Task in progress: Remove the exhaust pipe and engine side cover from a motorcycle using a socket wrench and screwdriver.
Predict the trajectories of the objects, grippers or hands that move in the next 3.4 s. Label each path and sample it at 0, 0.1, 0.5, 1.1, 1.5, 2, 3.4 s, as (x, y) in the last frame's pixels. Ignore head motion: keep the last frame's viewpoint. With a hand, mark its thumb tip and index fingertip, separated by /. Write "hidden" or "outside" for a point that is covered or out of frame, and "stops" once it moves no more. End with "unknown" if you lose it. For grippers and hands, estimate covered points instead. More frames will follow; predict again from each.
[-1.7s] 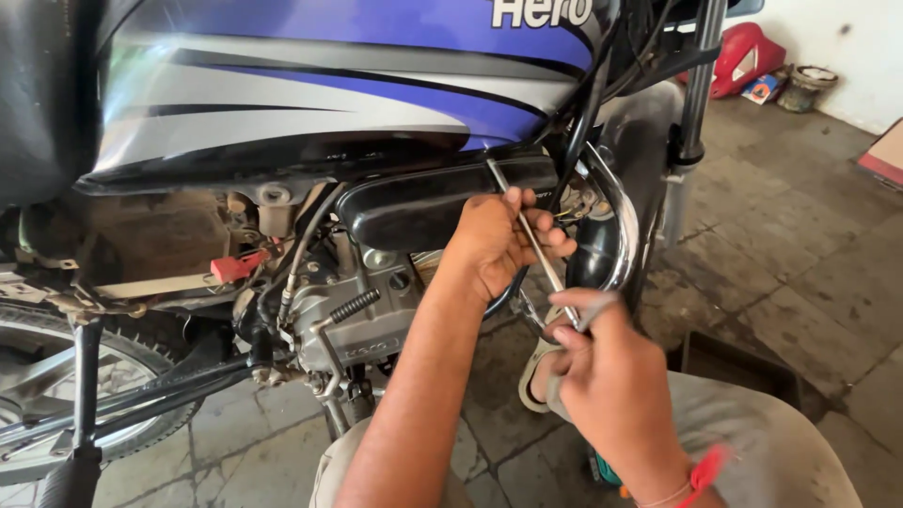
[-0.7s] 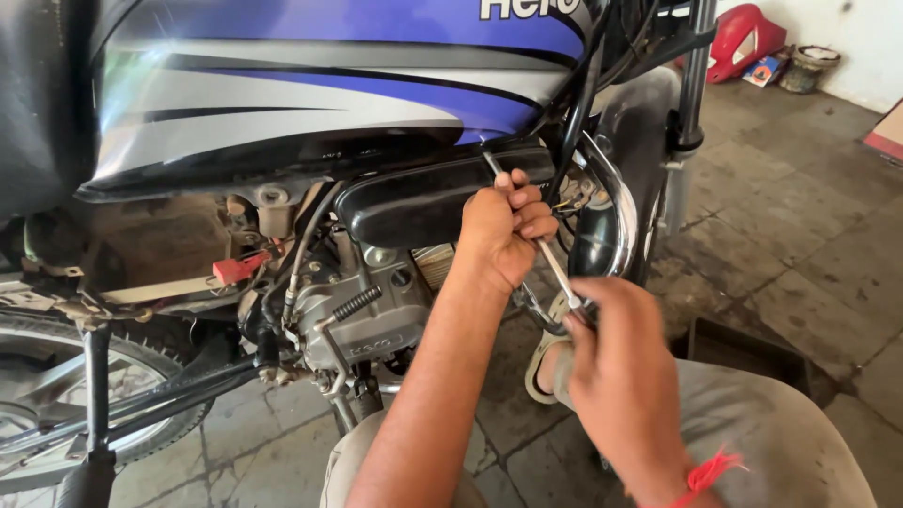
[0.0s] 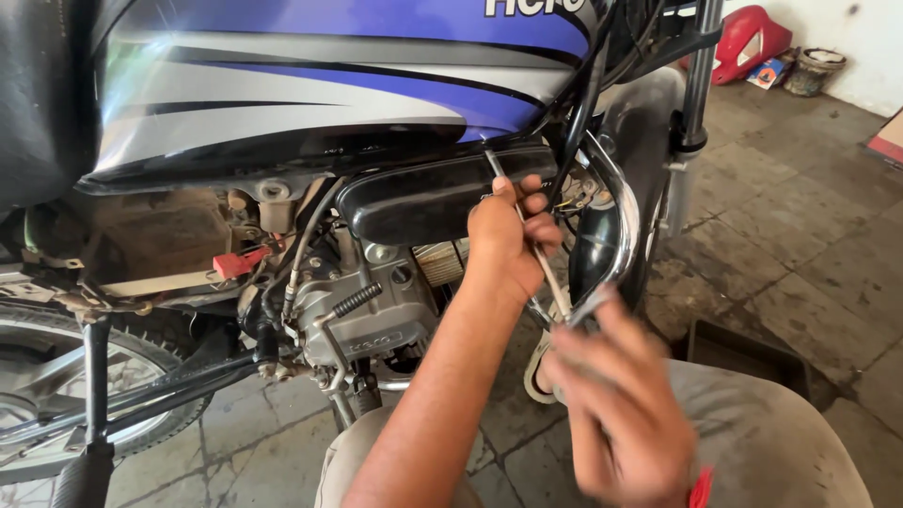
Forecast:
left hand: (498, 179)/(538, 185) (496, 175)/(534, 183) (497, 164)/(530, 179) (489, 164)/(520, 181) (485, 162)/(517, 178) (486, 159)/(516, 175) (483, 166)/(517, 182)
right hand: (576, 369)/(564, 352) (580, 399)/(590, 374) (571, 363)/(561, 336) (608, 329)/(565, 335) (567, 353)/(565, 332) (584, 346)/(592, 330) (591, 336)/(559, 295)

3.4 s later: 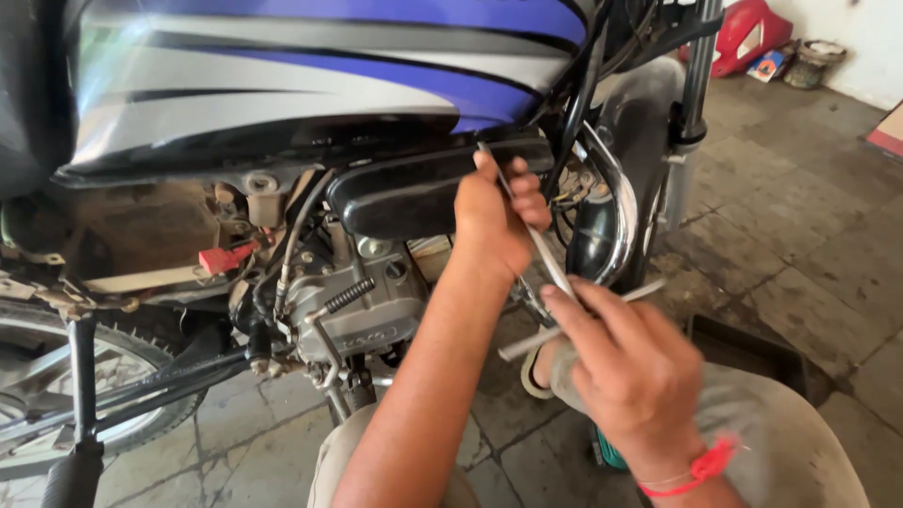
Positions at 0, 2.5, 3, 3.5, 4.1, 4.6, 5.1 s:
steel T-handle socket wrench: (536, 240) hidden (633, 443) (675, 436) (543, 276) (528, 253) (508, 229)
left hand: (482, 155)/(516, 171) (474, 235)/(409, 162) (474, 205)/(418, 192) (417, 124)/(443, 169) (392, 118)/(425, 176) (408, 112)/(438, 178) (396, 121)/(401, 153)

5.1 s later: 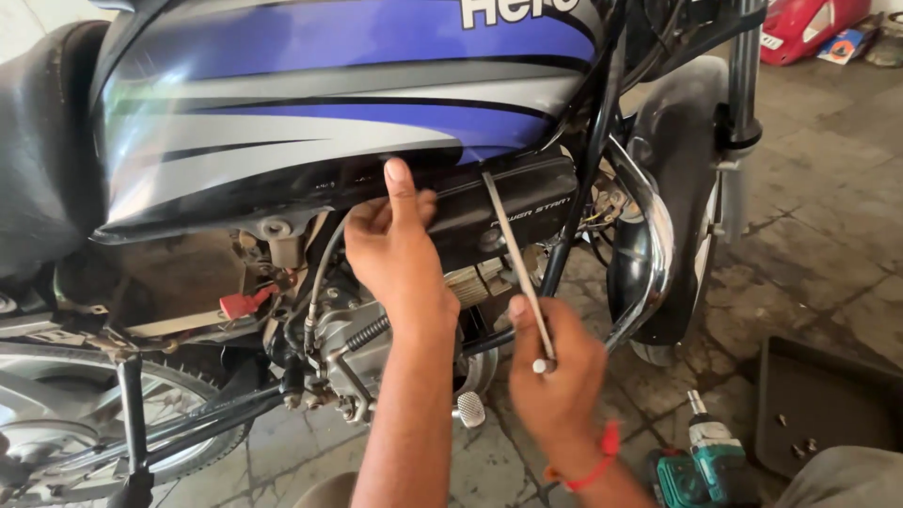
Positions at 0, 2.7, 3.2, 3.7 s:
steel T-handle socket wrench: (519, 268) hidden hidden (523, 287)
left hand: (392, 169)/(406, 196) (423, 148)/(446, 156) unknown

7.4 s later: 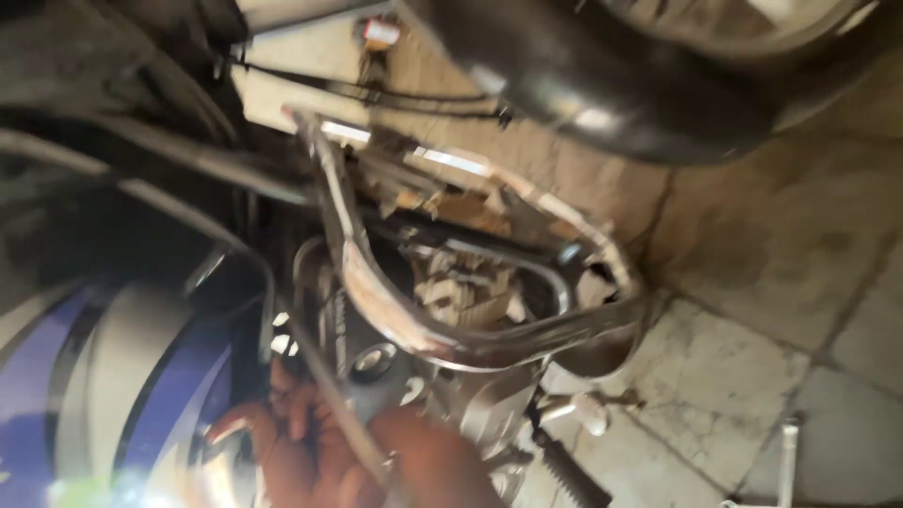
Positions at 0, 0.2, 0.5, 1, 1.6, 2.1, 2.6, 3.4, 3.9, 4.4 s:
steel T-handle socket wrench: hidden (335, 398) outside outside outside (215, 466) outside outside outside outside
left hand: (220, 407)/(251, 381) (165, 411)/(232, 365) outside outside outside (171, 452)/(205, 458) (156, 456)/(189, 464) (137, 486)/outside (121, 490)/outside (116, 499)/outside

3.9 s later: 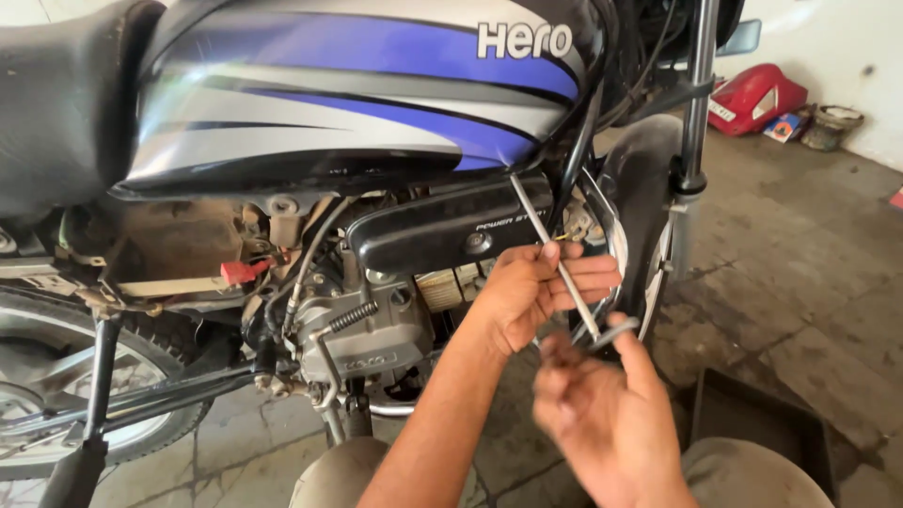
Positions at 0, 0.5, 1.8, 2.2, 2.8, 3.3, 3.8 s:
left hand: (553, 245)/(579, 255) (555, 246)/(580, 254) (547, 237)/(572, 244) (545, 235)/(571, 242) (541, 227)/(569, 235) (542, 225)/(569, 230) (537, 220)/(562, 223)
right hand: (612, 340)/(597, 340) (634, 338)/(575, 349) (582, 348)/(607, 319) (580, 341)/(594, 312) (587, 355)/(621, 330) (589, 340)/(611, 321) (591, 351)/(613, 335)

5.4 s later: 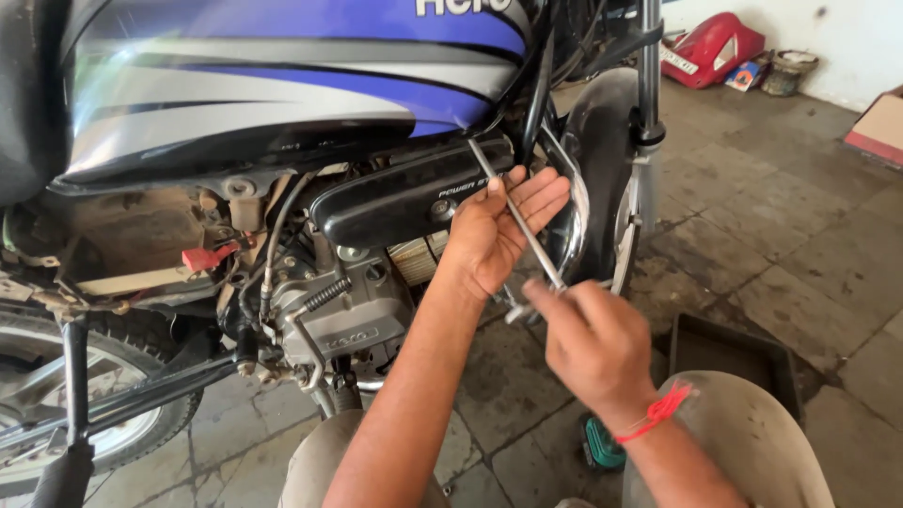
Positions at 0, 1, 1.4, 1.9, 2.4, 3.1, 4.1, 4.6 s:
steel T-handle socket wrench: (522, 226) (523, 233) (519, 231) (518, 233) (532, 245) (537, 337) (548, 426) hidden
black oblong Power Start side cover: (412, 193) (412, 193) (412, 193) (412, 193) (412, 193) (412, 193) (411, 255) (403, 268)
left hand: (492, 174)/(522, 173) (491, 176)/(521, 174) (486, 174)/(517, 171) (484, 174)/(516, 171) (495, 185)/(522, 187) (479, 260)/(497, 278) (425, 228)/(391, 234) (413, 251)/(388, 258)
right hand: (552, 301)/(554, 304) (561, 327)/(572, 321) (555, 328)/(559, 323) (544, 329)/(563, 308) (555, 336)/(540, 346) (598, 386)/(548, 395) (588, 472)/(550, 472) unknown

